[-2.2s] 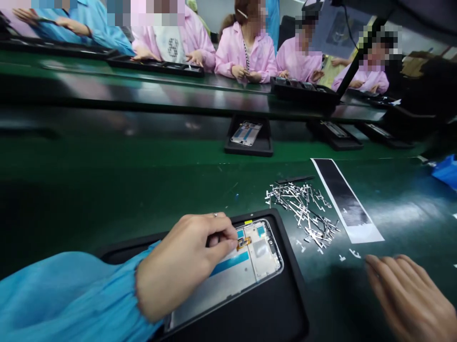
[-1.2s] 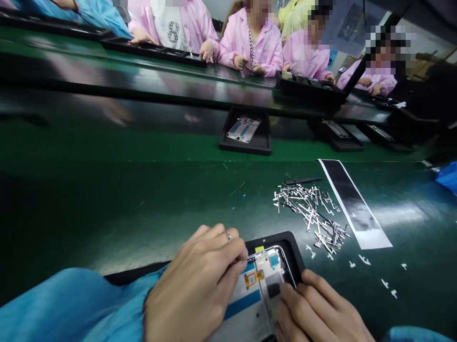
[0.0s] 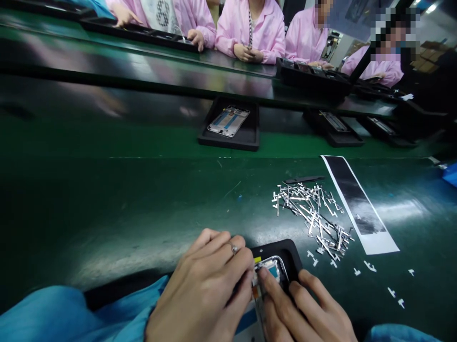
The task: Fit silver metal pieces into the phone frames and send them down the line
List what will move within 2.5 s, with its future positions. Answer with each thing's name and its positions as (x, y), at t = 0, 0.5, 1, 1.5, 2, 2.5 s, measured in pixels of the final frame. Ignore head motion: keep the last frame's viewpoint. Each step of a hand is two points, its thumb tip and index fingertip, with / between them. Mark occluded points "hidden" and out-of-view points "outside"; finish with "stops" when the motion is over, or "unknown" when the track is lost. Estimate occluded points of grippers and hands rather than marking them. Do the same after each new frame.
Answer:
thin silver metal piece: (256, 268) (256, 267) (256, 267) (255, 268) (255, 270) (244, 271)
left hand: (242, 256)/(250, 287) (239, 259)/(253, 284) (235, 262)/(246, 290) (244, 299)/(256, 283) (232, 269)/(243, 289) (235, 268)/(239, 275)
right hand: (281, 311)/(268, 305) (281, 302)/(264, 299) (281, 307)/(267, 305) (288, 320)/(265, 307) (283, 312)/(263, 309) (273, 308)/(259, 306)

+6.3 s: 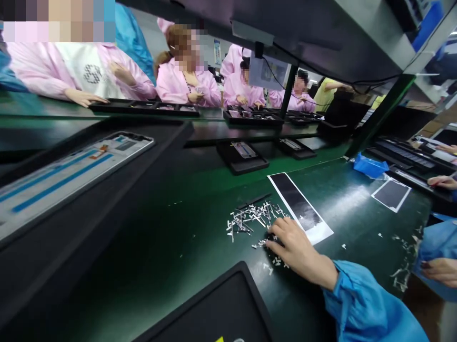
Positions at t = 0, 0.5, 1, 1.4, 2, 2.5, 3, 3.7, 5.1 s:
black tray with phone frame: (211, 321) (211, 321) (213, 326) outside stops
thin silver metal piece: hidden hidden hidden (280, 229) (276, 226) (277, 224) (279, 223) (285, 232) (221, 320)
right hand: (267, 242)/(269, 240) (270, 240)/(272, 243) (272, 238)/(272, 246) (290, 224)/(288, 232) (283, 225)/(283, 229) (282, 227)/(282, 233) (283, 228)/(282, 236) (288, 232)/(285, 238) (320, 281)/(308, 273)

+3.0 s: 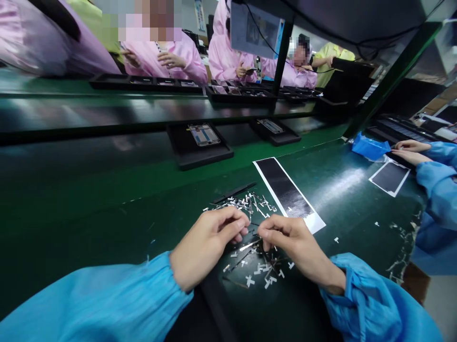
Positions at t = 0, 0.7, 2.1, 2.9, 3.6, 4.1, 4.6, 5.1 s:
thin silver metal piece: (255, 225) (258, 241) outside hidden outside outside outside outside
left hand: (253, 223)/(250, 233) (259, 239)/(258, 256) unknown
right hand: (261, 231)/(259, 241) (262, 242)/(259, 249) (303, 306)/(288, 295) unknown

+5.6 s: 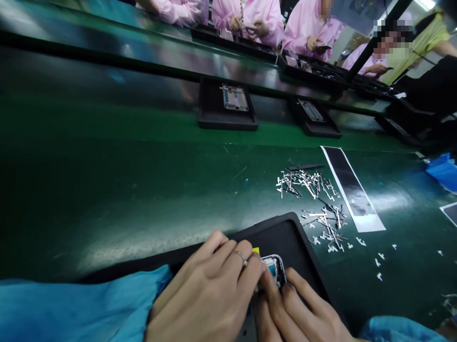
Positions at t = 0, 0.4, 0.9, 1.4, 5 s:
thin silver metal piece: (257, 266) (257, 266) (249, 267) (243, 265) hidden
left hand: (244, 271)/(257, 269) (242, 281)/(257, 278) (228, 258)/(247, 277) (228, 256)/(225, 243) unknown
right hand: (283, 325)/(261, 306) (287, 326)/(261, 304) (279, 309)/(259, 303) (266, 303)/(261, 305) (309, 236)/(307, 229)

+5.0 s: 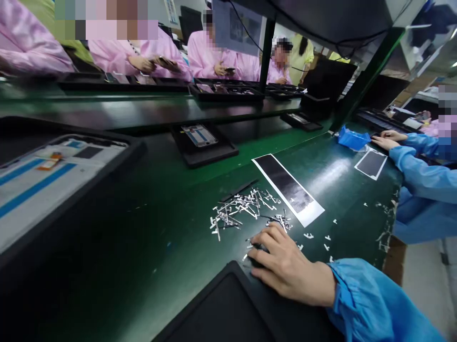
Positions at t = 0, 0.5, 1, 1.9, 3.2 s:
black tray with phone frame: (218, 315) (218, 315) outside outside outside
thin silver metal piece: hidden (252, 237) (257, 241) (261, 253) outside
right hand: (253, 269)/(250, 261) (262, 242)/(258, 255) (261, 242)/(268, 255) (267, 253)/(267, 267) (339, 235)/(341, 237)

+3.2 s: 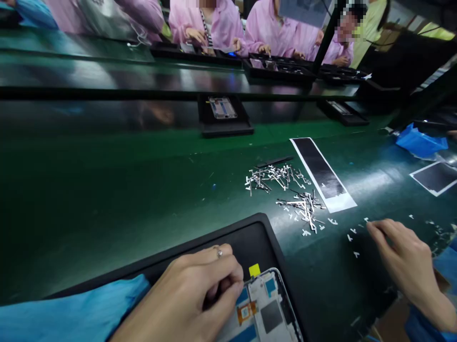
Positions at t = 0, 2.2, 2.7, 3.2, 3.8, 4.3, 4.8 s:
left hand: (242, 277)/(234, 305) (237, 280)/(241, 305) (233, 277)/(241, 305) (230, 274)/(239, 308) (244, 293)/(253, 285) (241, 295)/(248, 289) (218, 282)/(238, 293)

